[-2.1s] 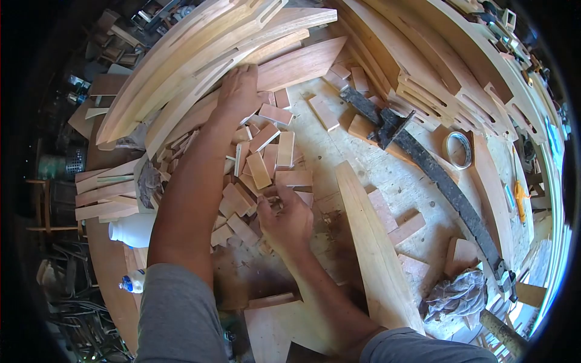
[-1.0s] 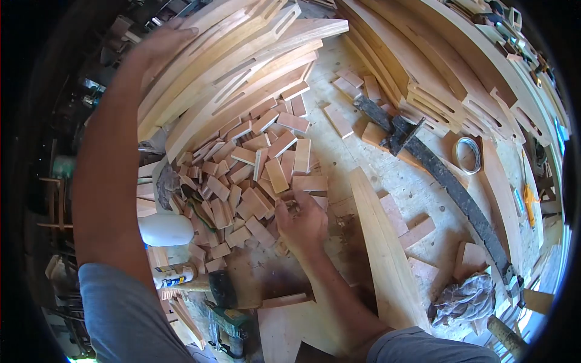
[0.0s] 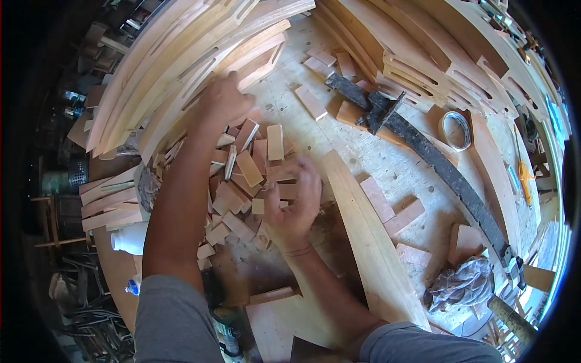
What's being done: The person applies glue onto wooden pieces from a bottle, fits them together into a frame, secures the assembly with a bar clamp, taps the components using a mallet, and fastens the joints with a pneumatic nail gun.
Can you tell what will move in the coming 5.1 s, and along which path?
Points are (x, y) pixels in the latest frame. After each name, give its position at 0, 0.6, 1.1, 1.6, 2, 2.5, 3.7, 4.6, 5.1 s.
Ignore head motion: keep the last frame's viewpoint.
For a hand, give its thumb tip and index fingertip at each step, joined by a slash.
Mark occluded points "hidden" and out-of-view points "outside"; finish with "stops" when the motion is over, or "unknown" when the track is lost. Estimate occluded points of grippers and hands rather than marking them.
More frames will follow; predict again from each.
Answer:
pile of small wooden blocks: (245, 172) (221, 176) (199, 193) (204, 205) stops
angled wooden frame piece with slot: (374, 250) (374, 250) (374, 250) (374, 250) (374, 250) (357, 320) (329, 277) (321, 249) (308, 233)
green pneumatic nail gun: (227, 331) (227, 331) (227, 331) (227, 331) (227, 331) (214, 332) (214, 339) stops
rubber mallet with wooden handle: (212, 286) (212, 286) (212, 286) (212, 286) (212, 286) (212, 286) (196, 284) (169, 231) (181, 258)
left hand: (242, 97)/(233, 88) (189, 212)/(186, 203) outside/(253, 357) outside outside (229, 356)/(220, 351) (177, 297)/(170, 293) (174, 264)/(161, 251) (175, 314)/(170, 305)
right hand: (273, 185)/(282, 167) (268, 180)/(293, 151) (184, 249)/(176, 225) (400, 342)/(414, 326) outside/(386, 359) outside (314, 339)/(288, 315) (299, 309)/(282, 278) (290, 296)/(273, 260)

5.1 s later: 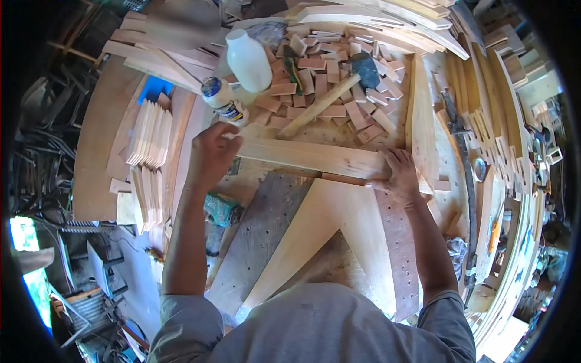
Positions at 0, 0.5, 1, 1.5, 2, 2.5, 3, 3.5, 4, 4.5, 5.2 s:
angled wooden frame piece with slot: (363, 163) (363, 163) (361, 163) (365, 165) (364, 168) (367, 169) (366, 169) (367, 169) (369, 168) (415, 269) (416, 304)
stained square wood scrap: (231, 167) (224, 159) (222, 160) (289, 66) (289, 66) (289, 66) (289, 66) (289, 66) (289, 66) hidden hidden
V-shaped plywood template: (340, 209) (340, 209) (340, 209) (340, 209) (340, 209) (338, 215) (342, 212) (342, 209) (338, 231) (334, 228) (337, 234)
left hand: (239, 144)/(237, 133) (231, 166)/(218, 144) (213, 164)/(211, 167) (301, 125)/(288, 110) (306, 211)/(300, 185) (318, 257)/(315, 239) (322, 252)/(321, 236) (320, 247)/(323, 235) (317, 268)/(314, 257) (311, 261)/(307, 249) (309, 272)/(313, 257)
right hand: (367, 187)/(381, 150) (367, 183)/(380, 151) (366, 184)/(380, 150) (369, 184)/(379, 152) (375, 183)/(384, 156) (375, 187)/(383, 161) (377, 183)/(386, 160) (378, 183)/(385, 159) (380, 185)/(393, 158) (427, 295)/(456, 271) (411, 343)/(418, 329)

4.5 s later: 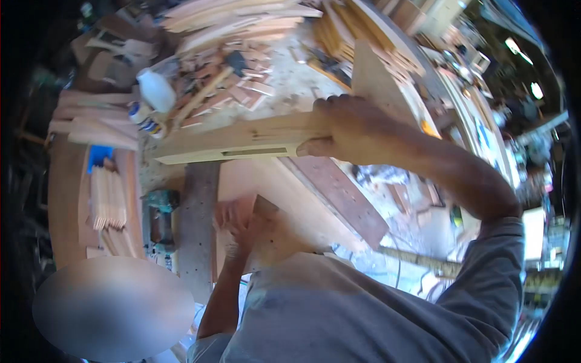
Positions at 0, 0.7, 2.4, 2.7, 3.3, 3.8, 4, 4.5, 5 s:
angled wooden frame piece with slot: (286, 134) (363, 210) (375, 183) (383, 189) (381, 205) stops
V-shaped plywood template: (254, 180) (252, 176) (266, 177) stops
glue bottle with blue and yellow label: (147, 120) (147, 120) (119, 127) (188, 72) (240, 97) (299, 113) (367, 137) (394, 157) (395, 163)
left hand: (249, 218)/(238, 205) (247, 223)/(240, 203) (121, 115)/(118, 107) (311, 41)/(295, 25) (225, 74)/(224, 55) (302, 103)/(286, 75) (387, 146)/(384, 111) (420, 177)/(419, 155) (418, 179)/(415, 161)
right hand: (313, 147)/(331, 119) (390, 247)/(391, 234) (375, 196)/(380, 180) (378, 202)/(383, 187) (399, 214)/(405, 200) (402, 196)/(409, 180) (416, 169)/(404, 158) (430, 158)/(406, 161) (428, 163)/(408, 171)

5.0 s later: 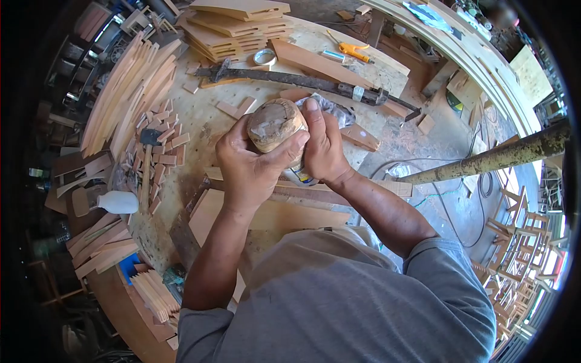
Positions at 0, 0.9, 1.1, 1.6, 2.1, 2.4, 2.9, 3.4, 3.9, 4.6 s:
glue bottle with blue and yellow label: (280, 134) (248, 134) (232, 134) (214, 138) (229, 147) (242, 148) (250, 151) (247, 153) stops
left hand: (298, 140)/(280, 123) (267, 133)/(248, 124) unknown
right hand: (309, 105)/(296, 132) (275, 100)/(262, 126) (258, 99)/(249, 128) (238, 104)/(235, 134) (255, 84)/(246, 42) (357, 85)/(334, 27) (395, 171)/(373, 84) (383, 122)/(356, 53) (376, 26)/outside (348, 11)/outside

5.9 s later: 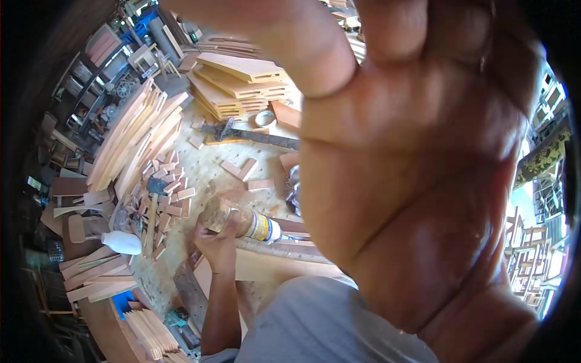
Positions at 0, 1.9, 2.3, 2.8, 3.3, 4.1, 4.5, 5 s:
glue bottle with blue and yellow label: (242, 222) (243, 225) (241, 227) (240, 227) (240, 223) (235, 226) stops
left hand: (234, 216)/(220, 207) (235, 221)/(219, 212) (234, 222)/(220, 212) (230, 221)/(218, 215) (224, 216)/(214, 211) (225, 219)/(212, 214) (223, 221)/(211, 217) (223, 219)/(210, 212)
right hand: (345, 128)/(329, 90) (322, 109)/(295, 68) (342, 169)/(318, 128) (367, 176)/(339, 143) (291, 151)/(267, 135) (414, 271)/(395, 266) (387, 289)/(359, 290) (305, 194)/(287, 181)

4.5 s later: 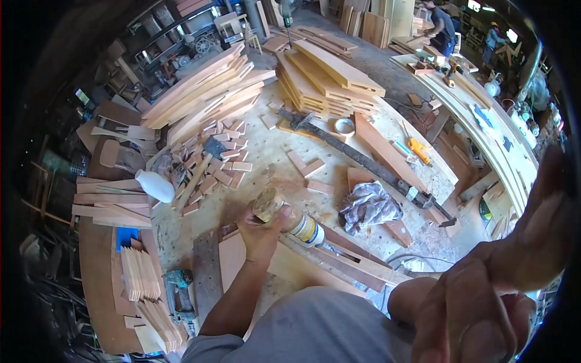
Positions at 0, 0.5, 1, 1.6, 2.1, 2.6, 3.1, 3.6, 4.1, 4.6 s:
glue bottle with blue and yellow label: (289, 219) (291, 218) (340, 214) (364, 218) (358, 216) (327, 205) (308, 198) (324, 203) (343, 208) (357, 214)
left hand: (285, 210)/(274, 201) (287, 208)/(276, 196) (352, 223)/(344, 204) (374, 226)/(367, 211) (367, 225)/(360, 210) (343, 214)/(331, 202) (325, 204)/(310, 195) (340, 211)/(327, 200) (360, 217)/(350, 203) (370, 222)/(361, 210)
right hand: (455, 318)/(446, 313) (395, 218)/(385, 200) (363, 204)/(339, 208) (391, 207)/(364, 216) (376, 212)/(364, 203) (354, 193)/(332, 191) (335, 182)/(318, 200) (352, 189)/(328, 200) (372, 196)/(345, 193) (383, 203)/(359, 197)

